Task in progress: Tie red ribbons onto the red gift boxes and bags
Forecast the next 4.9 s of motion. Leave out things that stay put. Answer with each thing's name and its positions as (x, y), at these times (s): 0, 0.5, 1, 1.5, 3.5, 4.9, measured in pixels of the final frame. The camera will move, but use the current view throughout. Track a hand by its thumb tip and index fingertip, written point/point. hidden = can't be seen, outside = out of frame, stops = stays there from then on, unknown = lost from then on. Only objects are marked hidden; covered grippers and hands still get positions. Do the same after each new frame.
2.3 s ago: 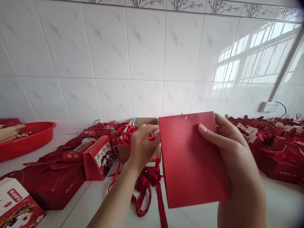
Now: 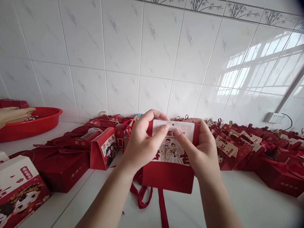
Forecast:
red gift box with white-gowned bride and groom print: (171, 155) (204, 140) (214, 140) (215, 140) hidden (180, 168)
red leather-look handle strap: hidden hidden hidden (161, 146) (199, 117) (202, 109)
left hand: (169, 125)/(167, 125) (156, 124)/(155, 127) (166, 159)/(164, 155) (167, 135)/(167, 135) (195, 149)/(198, 149) (166, 126)/(165, 130)
right hand: (175, 131)/(183, 128) (219, 119)/(232, 122) (236, 119)/(246, 121) (233, 118)/(245, 121) unknown

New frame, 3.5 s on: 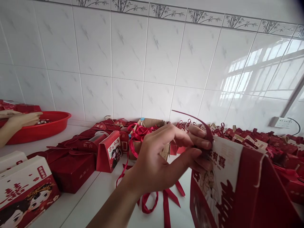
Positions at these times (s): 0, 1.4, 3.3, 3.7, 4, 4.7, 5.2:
red gift box with white-gowned bride and groom print: hidden (184, 169) hidden (188, 190) (185, 185) (189, 154) (189, 154)
red leather-look handle strap: (199, 122) (203, 115) (225, 135) (218, 128) (225, 129) (202, 167) (200, 166)
left hand: (197, 150)/(199, 150) (170, 129)/(169, 133) (202, 172)/(209, 176) (192, 156)/(204, 158) (177, 137)/(181, 137) (177, 141)/(187, 143) (175, 138)/(181, 143)

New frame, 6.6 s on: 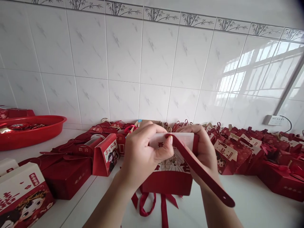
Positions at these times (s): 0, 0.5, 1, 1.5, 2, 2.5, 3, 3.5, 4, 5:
red gift box with white-gowned bride and groom print: (171, 165) (176, 146) (180, 150) (202, 167) (201, 172) (199, 173) (200, 173) (197, 171) (174, 149) (173, 155)
red leather-look handle strap: (202, 171) (210, 144) (231, 147) (220, 155) (217, 169) (212, 165) (213, 166) (212, 168) (208, 161) (205, 158)
left hand: (170, 137)/(167, 140) (171, 143)/(168, 144) (175, 146)/(172, 145) (186, 170)/(190, 173) (190, 169)/(189, 168) (192, 170)/(188, 172) (191, 170)/(190, 169) (188, 165)/(186, 166) (185, 156)/(184, 137) (181, 147)/(188, 147)
right hand: (177, 145)/(182, 135) (196, 141)/(202, 147) (219, 148)/(231, 150) (219, 142)/(216, 132) (206, 165)/(199, 155) (204, 158)/(193, 156) (207, 160)/(196, 159) (210, 164)/(197, 161) (195, 155)/(189, 154) (197, 152)/(196, 152)

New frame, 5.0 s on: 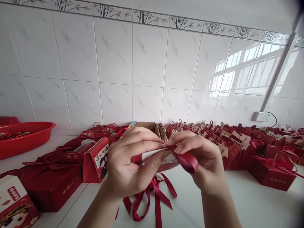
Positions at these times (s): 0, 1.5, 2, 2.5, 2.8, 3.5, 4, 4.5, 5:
red gift box with white-gowned bride and groom print: (159, 158) (200, 159) stops
red satin ribbon bow with strap: hidden (154, 188) (155, 190) (155, 190) (151, 175) (154, 159) (147, 163) (154, 176) (155, 180)
right hand: (180, 155)/(176, 155) (200, 134)/(196, 129) (142, 175)/(145, 175) (145, 177)/(147, 173) (146, 156)/(147, 157) (160, 137)/(162, 141) (158, 145)/(158, 142) (166, 151)/(164, 150) (167, 160)/(163, 167)

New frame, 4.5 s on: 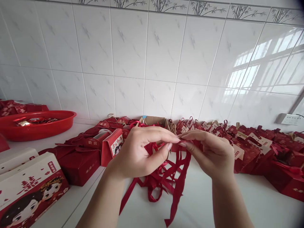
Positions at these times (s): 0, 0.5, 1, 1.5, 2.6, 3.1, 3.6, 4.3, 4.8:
red gift box with cartoon couple print: (112, 147) (112, 147) (112, 147) (112, 147) (112, 147) (119, 148) (117, 130) (177, 140) (173, 148)
red satin ribbon bow with strap: (181, 165) (182, 168) (183, 167) (182, 168) (183, 156) (187, 146) (194, 148) (183, 162) (180, 165)
left hand: (170, 144)/(182, 145) (175, 148)/(187, 146) (172, 148)/(177, 151) (171, 148)/(184, 147) (151, 124)/(150, 114) (120, 141)/(117, 133) (121, 115)/(104, 104) (170, 122)/(160, 110) (169, 123)/(167, 126)
right hand: (183, 145)/(183, 143) (185, 152)/(183, 158) (183, 149)/(181, 156) (181, 151)/(180, 156) (183, 135)/(186, 136) (201, 121)/(204, 122) (193, 126)/(197, 126) (180, 134)/(182, 134) (179, 136)/(182, 136)

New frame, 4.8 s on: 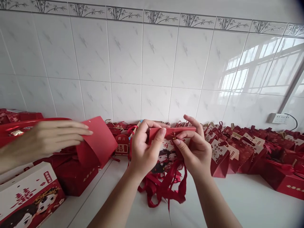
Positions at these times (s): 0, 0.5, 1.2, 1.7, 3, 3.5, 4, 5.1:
red gift box with cartoon couple print: (167, 152) (167, 152) (177, 142) (184, 133) (181, 136) (175, 145) (164, 151) (170, 172)
red satin ribbon bow with strap: (175, 168) (174, 174) (182, 172) (187, 166) (188, 163) (181, 166) (174, 163) (162, 169)
left hand: (164, 129)/(163, 131) (163, 132)/(161, 135) (188, 151)/(170, 122) (188, 149)/(185, 149) (189, 160)/(181, 171) (157, 140)/(152, 150) (136, 125)/(136, 126) (167, 156)/(174, 156)
right hand: (175, 140)/(177, 140) (177, 141)/(178, 142) (183, 133)/(191, 135) (191, 127)/(200, 133) (192, 127)/(201, 135) (186, 129)/(194, 135) (174, 137)/(183, 139) (173, 175)/(183, 174)

